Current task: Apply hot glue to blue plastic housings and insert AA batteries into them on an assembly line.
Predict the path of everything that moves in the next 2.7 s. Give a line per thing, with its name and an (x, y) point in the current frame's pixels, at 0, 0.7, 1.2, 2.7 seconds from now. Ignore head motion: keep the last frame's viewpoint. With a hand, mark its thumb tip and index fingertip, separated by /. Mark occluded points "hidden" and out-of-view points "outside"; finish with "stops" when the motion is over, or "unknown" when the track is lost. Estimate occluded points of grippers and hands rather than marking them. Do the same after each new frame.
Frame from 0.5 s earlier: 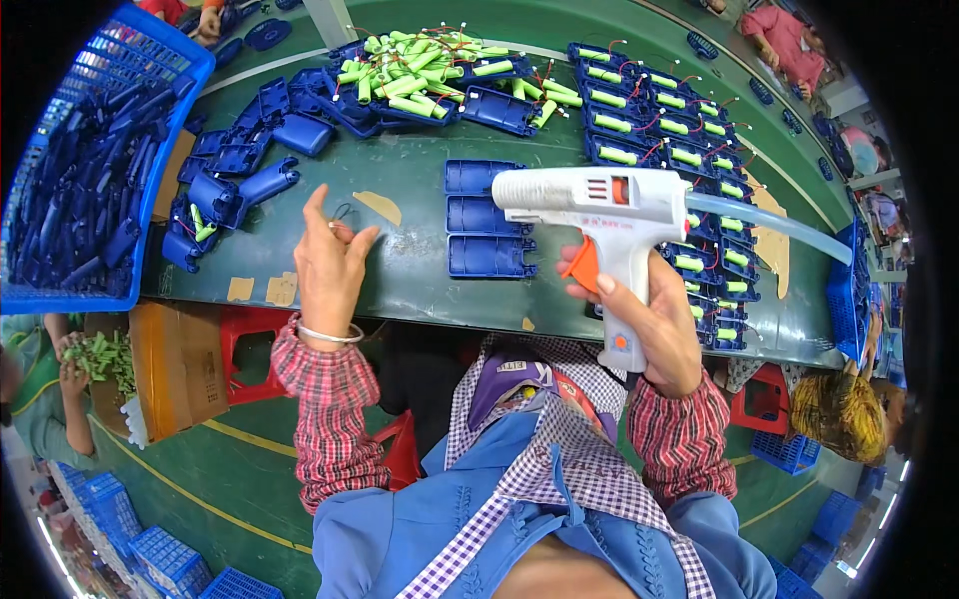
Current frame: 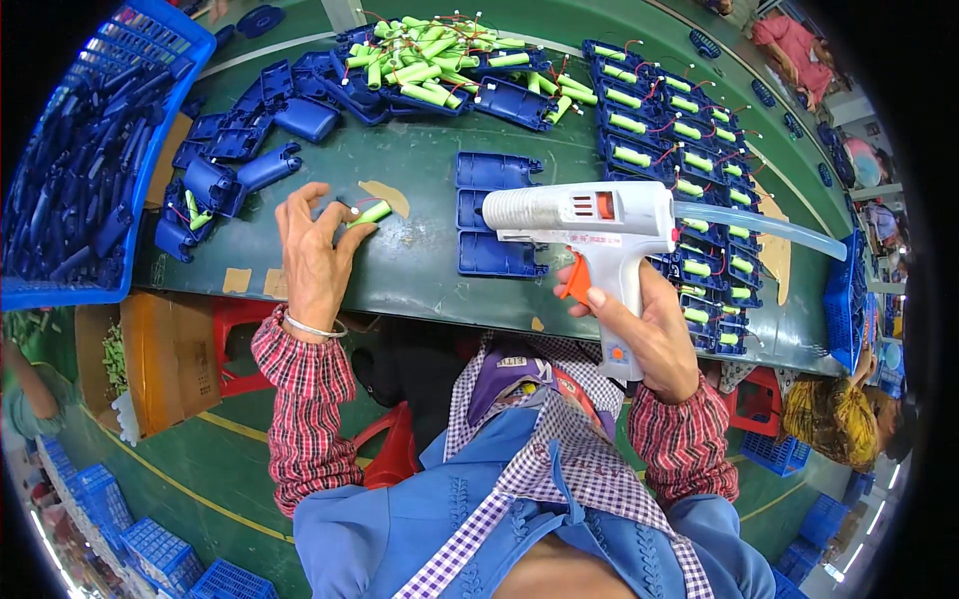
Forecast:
white hot glue gun: (604, 237) (631, 248) (648, 264) (639, 261)
green AA battery with wires: (370, 214) (359, 221) (494, 201) (492, 210)
left hand: (361, 227)/(346, 215) (362, 229)/(347, 217) (486, 206)/(479, 189) (475, 202)/(479, 178)
right hand: (595, 289)/(581, 260) (618, 299)/(610, 272) (634, 316)/(623, 285) (625, 315)/(616, 285)

